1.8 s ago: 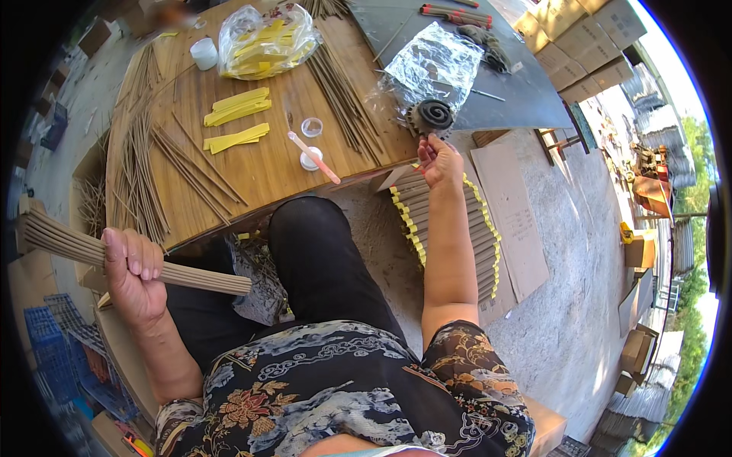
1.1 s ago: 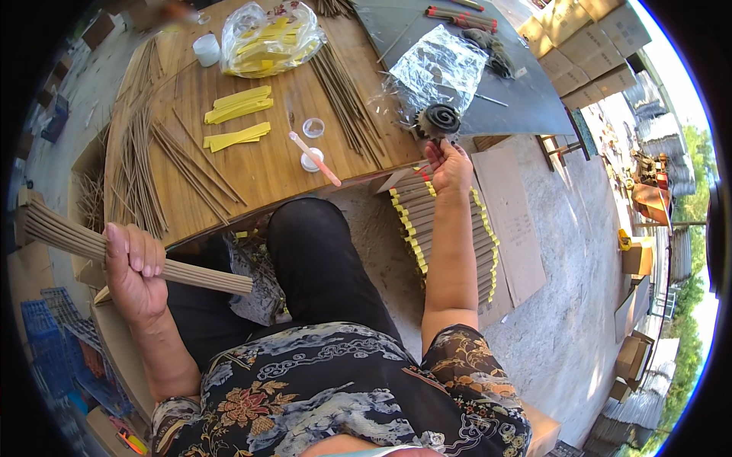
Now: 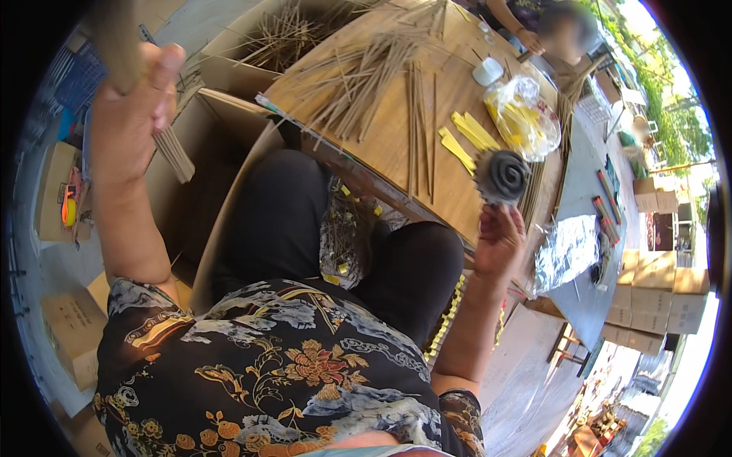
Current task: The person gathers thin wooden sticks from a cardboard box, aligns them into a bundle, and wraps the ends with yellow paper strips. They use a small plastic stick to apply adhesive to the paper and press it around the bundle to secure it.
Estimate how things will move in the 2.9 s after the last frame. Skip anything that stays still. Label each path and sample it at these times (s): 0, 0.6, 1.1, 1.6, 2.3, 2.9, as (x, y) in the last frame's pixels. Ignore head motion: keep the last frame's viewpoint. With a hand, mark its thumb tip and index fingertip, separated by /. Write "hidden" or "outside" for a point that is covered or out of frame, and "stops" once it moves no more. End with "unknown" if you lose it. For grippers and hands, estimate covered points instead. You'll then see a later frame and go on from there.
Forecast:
bundle of thin wooden sticks: (140, 97) (304, 51) (356, 77) (312, 69) (269, 80) (272, 78)
black metal gear with spiral top: (502, 176) (389, 106) (435, 122) (397, 100) (318, 81) (314, 83)
pile of loose wooden sticks: (364, 82) (364, 82) (378, 90) (395, 85) stops
left hand: (172, 47)/(161, 86) (319, 55)/(306, 54) (367, 84)/(359, 90) (342, 61)/(333, 64) (297, 63)/(291, 74) (301, 62)/(291, 69)
right hand: (503, 209)/(508, 205) (402, 134)/(403, 130) (445, 153)/(444, 145) (408, 128)/(409, 124) (320, 95)/(327, 96) (312, 99)/(317, 99)

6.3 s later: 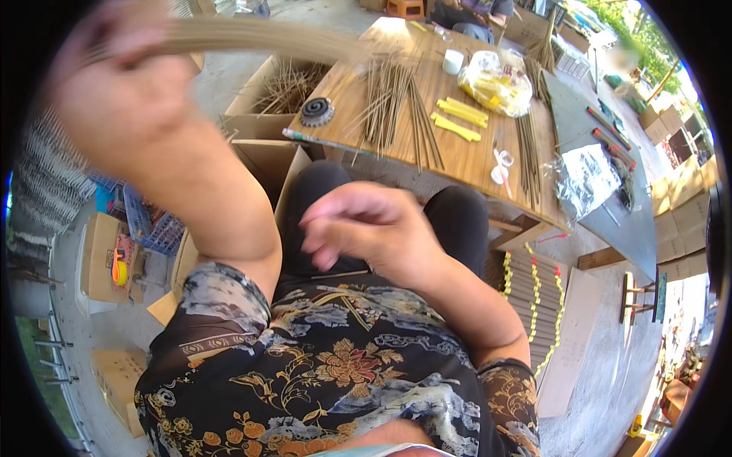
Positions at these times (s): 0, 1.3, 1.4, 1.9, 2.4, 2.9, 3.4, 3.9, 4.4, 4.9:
bundle of thin wooden sticks: (172, 34) (367, 75) (377, 53) (395, 49) (465, 87) (469, 85) (468, 93) (468, 84) (493, 99) (493, 131)
right hand: (322, 228)/(311, 222) (406, 207)/(418, 182) (449, 178)/(458, 152) (414, 143)/(418, 134) (520, 123)/(518, 113) (494, 85)/(508, 67) (515, 78)/(523, 48) (514, 66)/(492, 34) (497, 58)/(490, 55) (554, 74)/(549, 85)

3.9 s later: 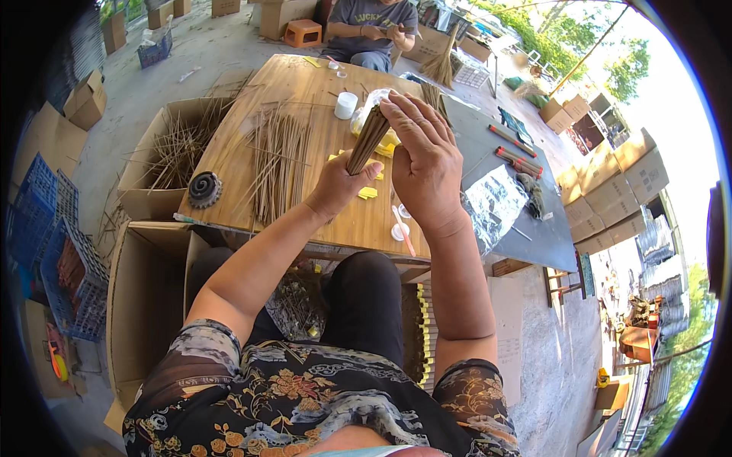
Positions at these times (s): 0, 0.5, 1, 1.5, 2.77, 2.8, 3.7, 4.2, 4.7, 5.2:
bundle of thin wooden sticks: (358, 158) (387, 187) (388, 228) (379, 251) (361, 253) (360, 253) (362, 261) (361, 263) (357, 262) (351, 263)
left hand: (378, 167)/(368, 176) (399, 204)/(398, 190) (379, 246)/(367, 238) (377, 278)/(371, 265) (365, 289)/(363, 277) (365, 288)/(364, 278) (359, 283)/(354, 274) (353, 277)/(349, 263) (354, 276)/(347, 263) (361, 288)/(354, 285)
right hand: (413, 140)/(389, 104) (394, 151)/(386, 138) (465, 166)/(457, 176) (425, 195)/(418, 218) (391, 253)/(377, 219) (387, 263)/(374, 218) (394, 219)/(378, 233) (401, 213)/(395, 244) (394, 210)/(392, 243) (384, 198)/(374, 219)

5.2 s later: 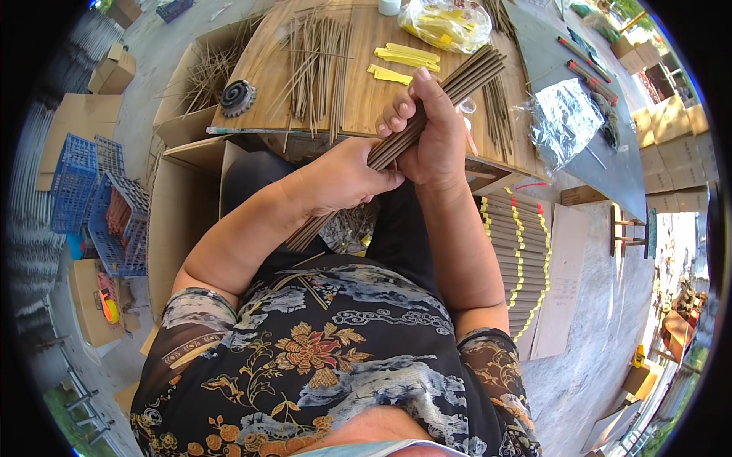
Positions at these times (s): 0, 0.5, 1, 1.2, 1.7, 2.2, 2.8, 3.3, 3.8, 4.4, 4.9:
bundle of thin wooden sticks: (391, 147) (382, 145) (299, 79) (297, 101) (282, 119) (279, 118) (232, 127) (236, 98) (234, 100) (246, 104) (254, 106)
single thin wooden stick: hidden hidden hidden hidden hidden hidden hidden (355, 64) (355, 65) (350, 41) (254, 71)
left hand: (406, 180)/(399, 177) (397, 179)/(386, 181) (329, 50)/(325, 66) (314, 53)/(319, 69) (250, 39)/(261, 61) (263, 61)/(279, 80) (178, 81)/(192, 102) (210, 70)/(224, 88) (216, 72)/(230, 91) (221, 75)/(236, 89) (230, 75)/(246, 87)
right hand: (429, 66)/(418, 92) (412, 64)/(404, 90) (303, 175)/(314, 150) (297, 172)/(313, 174) (305, 196)/(326, 205) (303, 191)/(324, 199) (315, 213)/(333, 210) (357, 96)/(370, 103) (362, 95)/(371, 104) (372, 80)/(382, 83) (299, 113)/(298, 99)

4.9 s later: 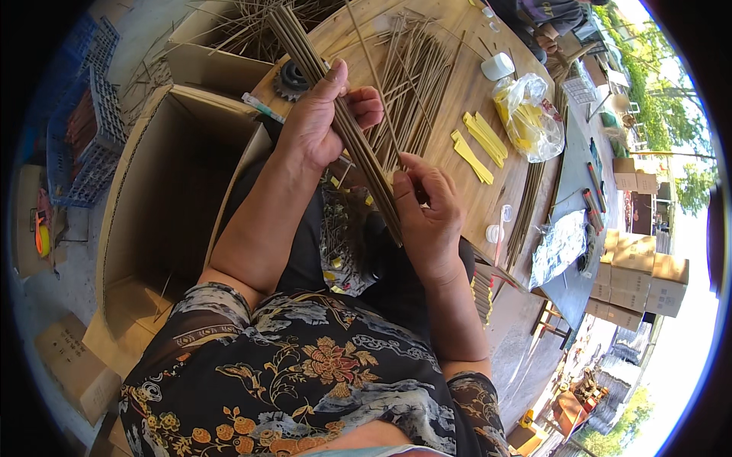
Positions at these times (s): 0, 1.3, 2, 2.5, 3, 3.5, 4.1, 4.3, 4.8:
bundle of thin wooden sticks: (342, 121) (339, 119) (340, 122) (346, 136) (346, 126) (348, 122) (372, 145) (375, 143) (435, 160)
single thin wooden stick: (374, 82) (345, 111) hidden hidden hidden hidden hidden hidden hidden
left hand: (335, 60)/(343, 88) (333, 61)/(339, 90) (347, 64)/(342, 92) (345, 63)/(347, 91) (356, 73)/(354, 97) (350, 71)/(363, 92) (370, 50)/(378, 77) (388, 50)/(387, 80) (502, 84)/(482, 133)
right hand: (403, 180)/(408, 161) (380, 200)/(374, 163) (347, 215)/(366, 199) (356, 213)/(355, 226) (345, 214)/(361, 224) (352, 216)/(363, 226) (372, 252)/(379, 255) (372, 247)/(377, 248) (397, 255)/(401, 246)

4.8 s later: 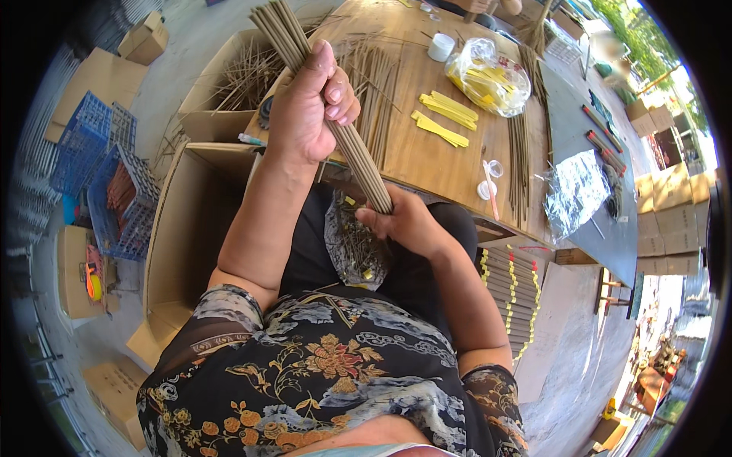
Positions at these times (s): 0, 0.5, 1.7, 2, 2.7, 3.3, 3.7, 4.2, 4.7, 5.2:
bundle of thin wooden sticks: (334, 114) (434, 82) (401, 81) (407, 96) (374, 137) (407, 239) (410, 234) (412, 223) (403, 233) (398, 229)
left hand: (318, 43)/(331, 76) (476, 91)/(459, 93) (435, 44)/(423, 69) (449, 94)/(435, 114) (426, 171)/(415, 171) (403, 276)/(389, 265) (413, 259)/(396, 254) (399, 244)/(398, 225) (393, 256)/(390, 239) (382, 249)/(376, 225)
right hand: (360, 211)/(370, 208) (398, 124)/(401, 115) (384, 154)/(391, 165) (383, 166)/(386, 179) (431, 202)/(433, 142) (463, 169)/(449, 216) (486, 158)/(468, 188) (463, 166)/(455, 200) (451, 179)/(445, 212) (445, 174)/(442, 202)

